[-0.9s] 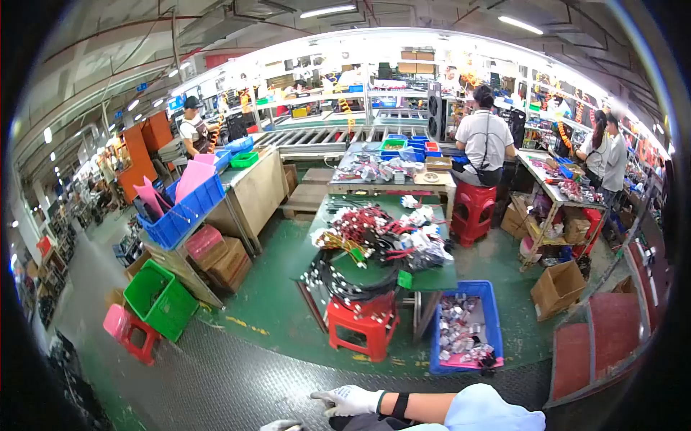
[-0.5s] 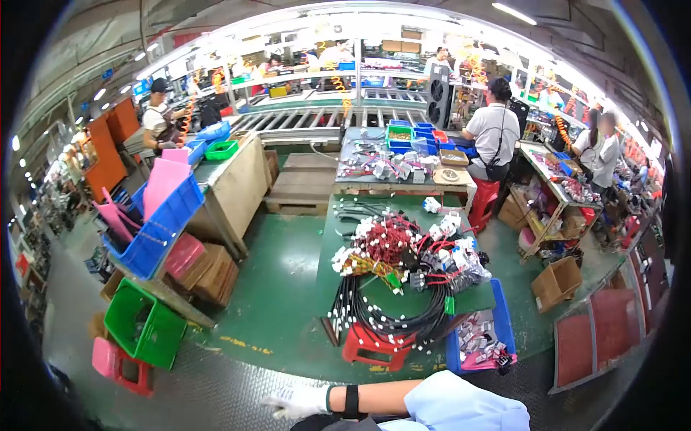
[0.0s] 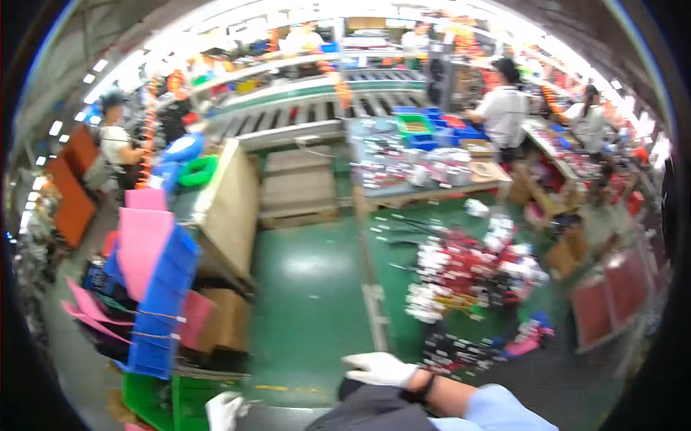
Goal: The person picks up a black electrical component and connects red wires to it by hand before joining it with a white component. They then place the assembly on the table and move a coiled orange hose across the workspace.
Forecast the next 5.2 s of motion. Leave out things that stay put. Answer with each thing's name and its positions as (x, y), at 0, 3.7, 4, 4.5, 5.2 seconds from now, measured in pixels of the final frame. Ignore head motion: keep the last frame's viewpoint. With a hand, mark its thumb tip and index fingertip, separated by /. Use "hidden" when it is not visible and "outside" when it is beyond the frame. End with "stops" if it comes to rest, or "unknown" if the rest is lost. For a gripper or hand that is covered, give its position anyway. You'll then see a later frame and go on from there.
white breaker wired to black terminal block: hidden hidden (465, 175) (453, 185) (456, 193)

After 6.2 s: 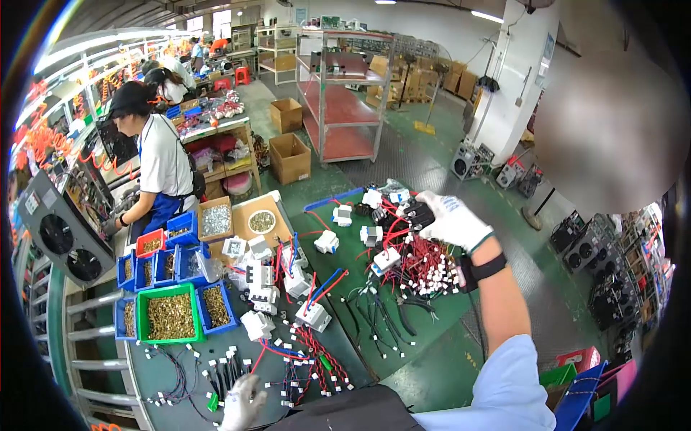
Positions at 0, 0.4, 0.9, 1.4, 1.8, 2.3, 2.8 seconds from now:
white breaker wired to black terminal block: (385, 261) (332, 348) (323, 376) (380, 313) (385, 303) stops
grey-white contactor with red and blue wires: (257, 325) (257, 325) (257, 325) (257, 325) (257, 325) (253, 337) (266, 363)
left hand: (263, 393)/(256, 378) (333, 384)/(312, 330) (326, 390)/(334, 368) (284, 366)/(282, 356) (275, 356)/(281, 342) (234, 328)/(236, 326) (209, 347)/(215, 343)
right hand: (424, 237)/(419, 201) (414, 291)/(371, 245) (397, 288)/(369, 263) (420, 293)/(399, 271) (423, 249)/(422, 222) (382, 310)/(380, 296) (289, 377)/(275, 331)

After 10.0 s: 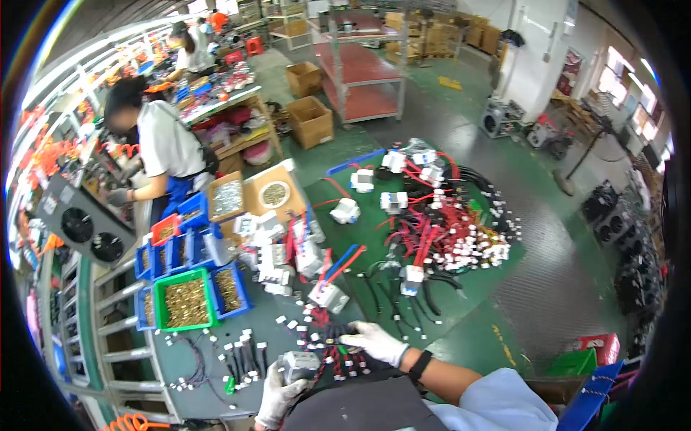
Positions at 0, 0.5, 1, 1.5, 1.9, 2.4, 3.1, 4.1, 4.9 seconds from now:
grey-white contactor with red and blue wires: (299, 366) (277, 353) (275, 306) stops
black terminal block: (338, 333) (338, 331) (382, 298) (368, 303) (370, 299) (387, 354) (440, 337) (538, 283) (451, 263)
white breaker with loose red wires: (345, 211) (345, 211) (345, 211) (345, 211) (345, 211) (345, 211) (345, 211) (358, 215) (457, 294)
left hand: (308, 382)/(294, 358) (286, 371)/(272, 345) (279, 328)/(258, 307) (242, 349)/(221, 332) (256, 386)/(232, 372) (346, 386)/(323, 365) (428, 346)/(419, 329) (372, 218)/(356, 212) (471, 305)/(446, 281)
right hand: (342, 339)/(342, 334) (342, 339)/(343, 335) (384, 305)/(385, 300) (373, 309)/(372, 305) (373, 305)/(373, 303) (393, 361)/(391, 354) (451, 343)/(441, 332) (544, 280)/(533, 285) (464, 257)/(439, 258)

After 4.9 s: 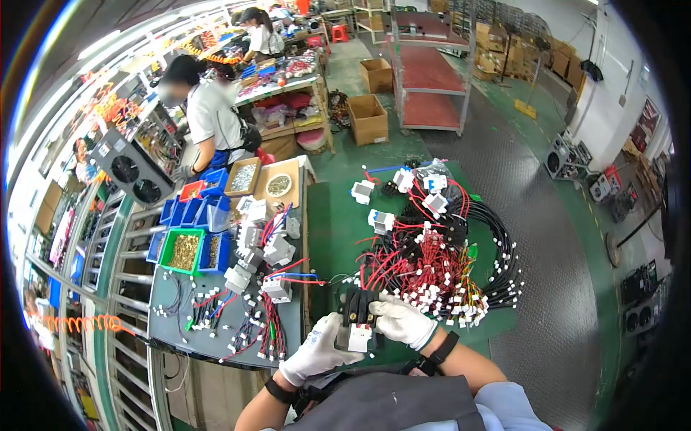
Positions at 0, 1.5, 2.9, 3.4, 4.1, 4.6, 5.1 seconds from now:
black terminal block: (360, 305) (408, 284) (386, 315) (398, 314) (404, 330) hidden hidden
white breaker with loose red wires: (354, 337) (346, 355) (356, 346) (351, 343) (360, 342) (361, 332) (371, 349)
left hand: (361, 356)/(351, 319) (363, 349)/(366, 343) (357, 325)/(364, 315) (356, 325)/(363, 316) (353, 322)/(359, 316) (340, 312)/(346, 307) (352, 323)/(360, 310)
right hand: (373, 305)/(353, 294) (431, 283)/(398, 276) (379, 336)/(399, 282) (399, 321)/(398, 293) (394, 320)/(387, 311) (365, 350)/(371, 326) (382, 337)/(360, 338)

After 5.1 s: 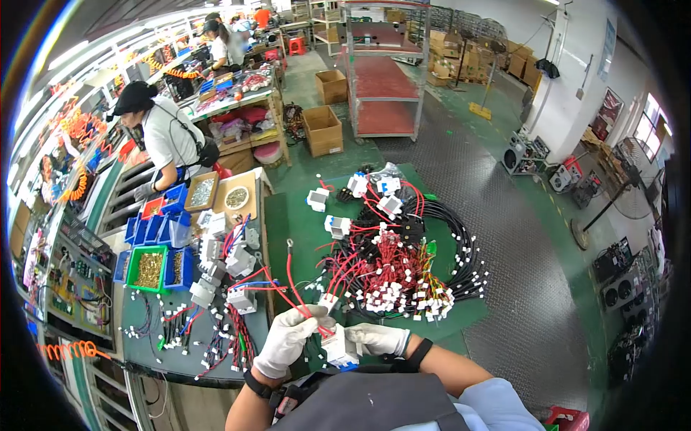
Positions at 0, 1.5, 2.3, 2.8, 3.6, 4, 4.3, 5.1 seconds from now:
white breaker with loose red wires: (339, 347) (300, 350) (305, 339) hidden hidden hidden hidden hidden
white breaker wired to black terminal block: (338, 226) (337, 226) (333, 300) (304, 331) (322, 338) (324, 332) stops
left hand: (316, 321)/(323, 309) (282, 320)/(290, 319) (326, 306)/(318, 274) (317, 342)/(328, 325) (281, 329)/(327, 322) (314, 340)/(322, 312) (325, 345)/(310, 308) (328, 344)/(312, 310)
right hand: (349, 334)/(327, 340) (356, 163)/(350, 149) (348, 192)/(334, 181) (376, 188)/(362, 182) (378, 204)/(383, 209) (387, 212)/(390, 215) (385, 215)/(385, 214) (395, 229)/(373, 203)

